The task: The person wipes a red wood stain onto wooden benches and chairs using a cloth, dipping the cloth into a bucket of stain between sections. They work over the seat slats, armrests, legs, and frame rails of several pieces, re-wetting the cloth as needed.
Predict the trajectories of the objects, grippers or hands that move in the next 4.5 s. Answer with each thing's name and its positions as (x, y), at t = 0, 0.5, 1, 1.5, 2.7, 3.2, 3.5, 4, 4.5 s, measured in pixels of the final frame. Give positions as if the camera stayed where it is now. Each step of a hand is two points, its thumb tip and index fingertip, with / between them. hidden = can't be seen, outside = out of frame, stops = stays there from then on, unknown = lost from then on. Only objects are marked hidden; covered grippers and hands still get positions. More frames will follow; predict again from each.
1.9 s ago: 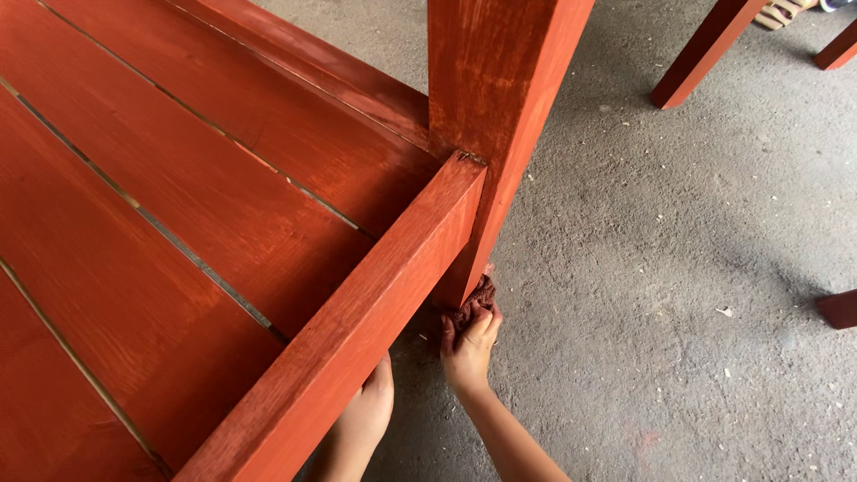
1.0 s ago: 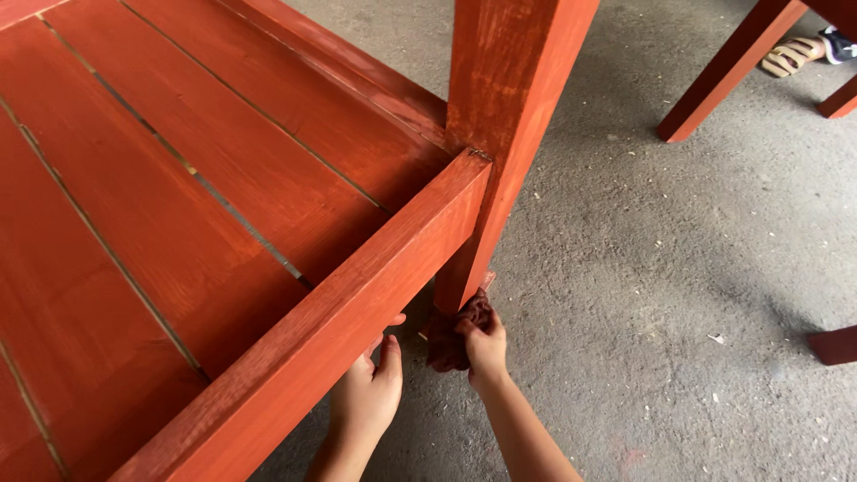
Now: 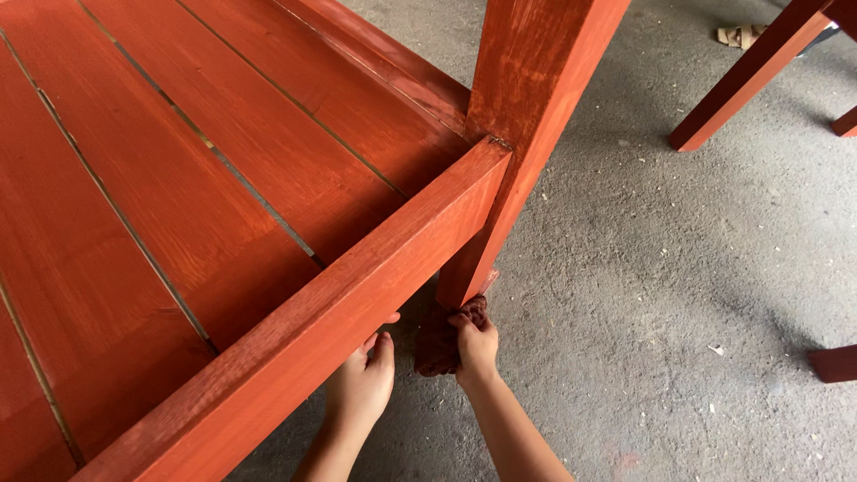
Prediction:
stain-soaked dark red cloth: (445, 339) (488, 323) (436, 354) (432, 346) (498, 362) (490, 316) (499, 305) (484, 351) (457, 348)
left hand: (388, 333)/(391, 316) (397, 332)/(398, 320) (421, 306)/(398, 310) (418, 297)/(398, 295) (443, 339)/(450, 341) (457, 324)/(450, 322) (459, 310)/(455, 302) (426, 298)/(419, 298) (438, 303)/(419, 305)
right hand: (456, 318)/(462, 307) (512, 325)/(510, 279) (453, 333)/(434, 328) (444, 326)/(425, 319) (502, 344)/(494, 330) (490, 290)/(482, 294) (500, 279)/(493, 275) (490, 335)/(478, 314) (468, 331)/(452, 329)

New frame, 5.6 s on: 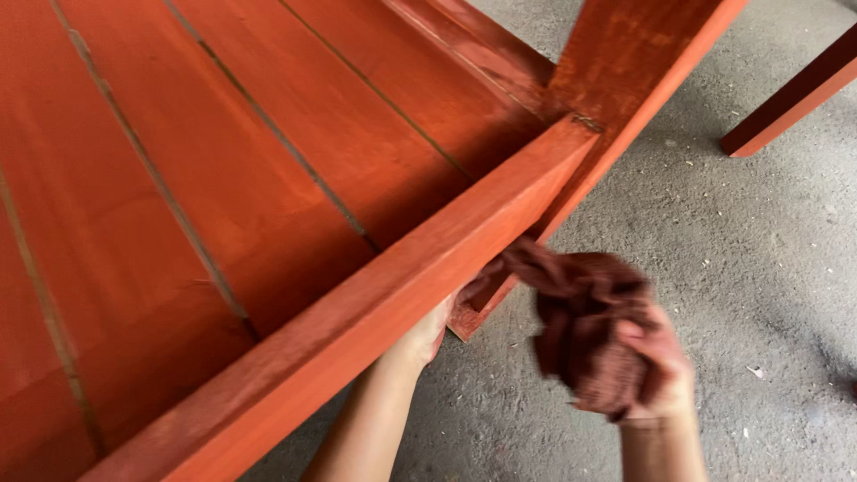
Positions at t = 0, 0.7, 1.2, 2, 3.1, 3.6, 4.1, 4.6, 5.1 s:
stain-soaked dark red cloth: (587, 325) (687, 431) outside outside outside outside outside outside outside
left hand: (448, 277)/(445, 261) (559, 443)/(566, 429) (594, 452)/(586, 427) outside outside outside outside outside outside
right hand: (633, 337)/(606, 291) (744, 443)/(728, 403) outside outside outside outside outside outside outside

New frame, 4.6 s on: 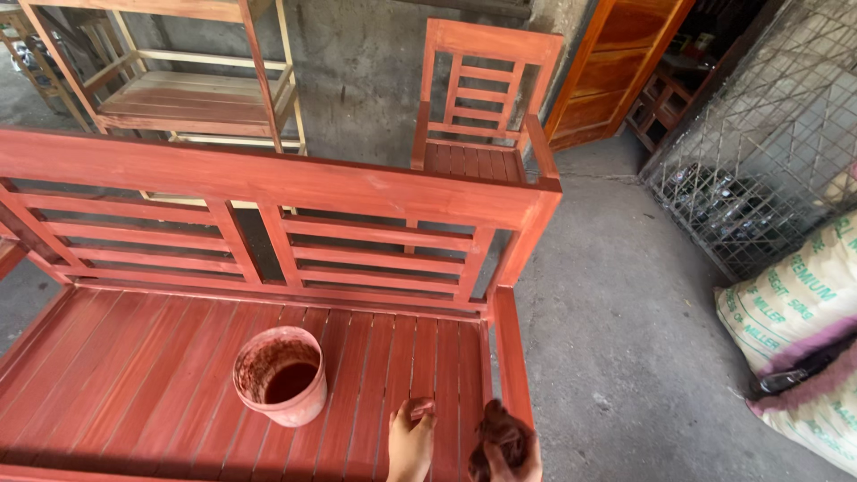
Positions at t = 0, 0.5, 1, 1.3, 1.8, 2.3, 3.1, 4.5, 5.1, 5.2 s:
stain-soaked dark red cloth: (501, 439) (498, 305) (466, 281) (363, 267) (234, 263) (313, 276) (473, 289) (336, 299) (273, 323) (300, 315)
left hand: (431, 411)/(429, 400) (368, 349)/(368, 338) (313, 331)/(315, 318) (255, 331)/(254, 319) (193, 351)/(189, 340) (234, 349)/(231, 337) (362, 334)/(364, 325) (229, 342)/(233, 329) (196, 358)/(194, 346) (199, 366)/(198, 352)
right hand: (490, 424)/(508, 405) (500, 299)/(523, 302) (456, 282)/(483, 290) (352, 267)/(384, 273) (225, 271)/(249, 244) (314, 304)/(303, 295) (481, 312)/(472, 312) (330, 299)/(361, 302) (280, 334)/(267, 314) (296, 337)/(285, 328)

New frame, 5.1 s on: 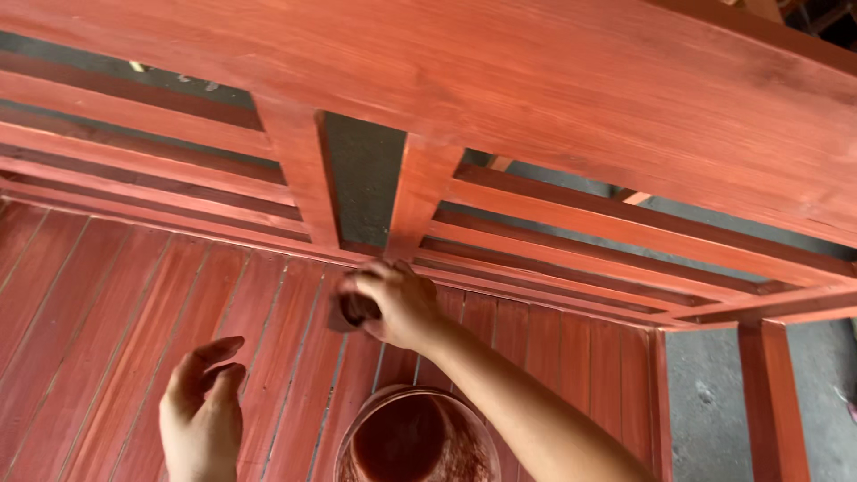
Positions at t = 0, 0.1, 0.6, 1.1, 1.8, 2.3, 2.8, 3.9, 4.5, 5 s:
stain-soaked dark red cloth: (355, 307) (388, 286) (518, 295) (633, 322) (512, 397) (532, 372) outside outside outside outside
small plastic stain bucket: (415, 436) (415, 436) (415, 436) (415, 436) (398, 414) (411, 406) (477, 435) outside outside outside
left hand: (238, 366)/(233, 340) (244, 378)/(240, 351) (308, 376)/(310, 348) (418, 376)/(417, 347) (346, 422)/(302, 405) (368, 425)/(339, 397) (426, 455)/(385, 399) outside outside outside
right hand: (366, 325)/(346, 293) (382, 320)/(366, 304) (527, 321)/(515, 313) (627, 358)/(625, 347) (539, 395)/(530, 374) (533, 375)/(526, 350) outside outside outside outside

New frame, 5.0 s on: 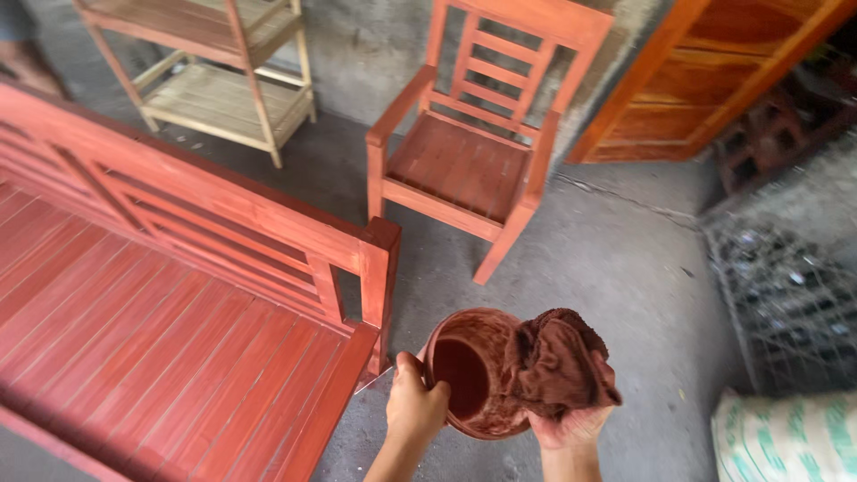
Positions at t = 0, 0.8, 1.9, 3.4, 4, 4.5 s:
stain-soaked dark red cloth: (560, 364) (459, 354) (347, 406) (358, 446) (354, 451) (349, 447)
small plastic stain bucket: (479, 374) (493, 344) (351, 400) (356, 432) stops
left hand: (440, 386)/(418, 369) (458, 376)/(427, 373) (339, 436)/(330, 440) (361, 438)/(360, 436) (350, 432)/(348, 429) (351, 436)/(346, 427)
right hand: (600, 358)/(567, 330) (461, 367)/(441, 355) (372, 412)/(365, 417) (336, 412)/(329, 416) (331, 415)/(327, 419) (331, 417)/(325, 421)

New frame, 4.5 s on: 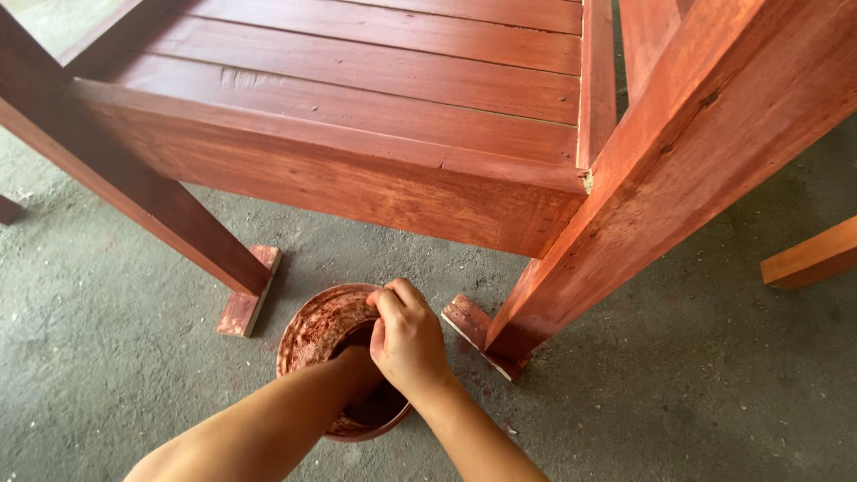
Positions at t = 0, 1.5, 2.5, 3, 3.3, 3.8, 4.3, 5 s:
stain-soaked dark red cloth: (364, 391) (381, 339) (430, 287) (407, 309) (403, 327) (407, 316) (403, 328) (396, 320)
left hand: (381, 388)/(396, 376) (410, 256)/(399, 270) (383, 276)/(391, 278) (376, 278)/(380, 283) (377, 282)/(387, 280) (380, 267)/(383, 267) (388, 283)/(404, 288) (374, 272)/(392, 288)
right hand: (383, 318)/(371, 304) (397, 375)/(402, 309) (442, 306)/(460, 250) (418, 343)/(421, 295) (411, 290)/(411, 288) (411, 283)/(417, 289) (394, 304)/(412, 308) (405, 288)/(408, 288)

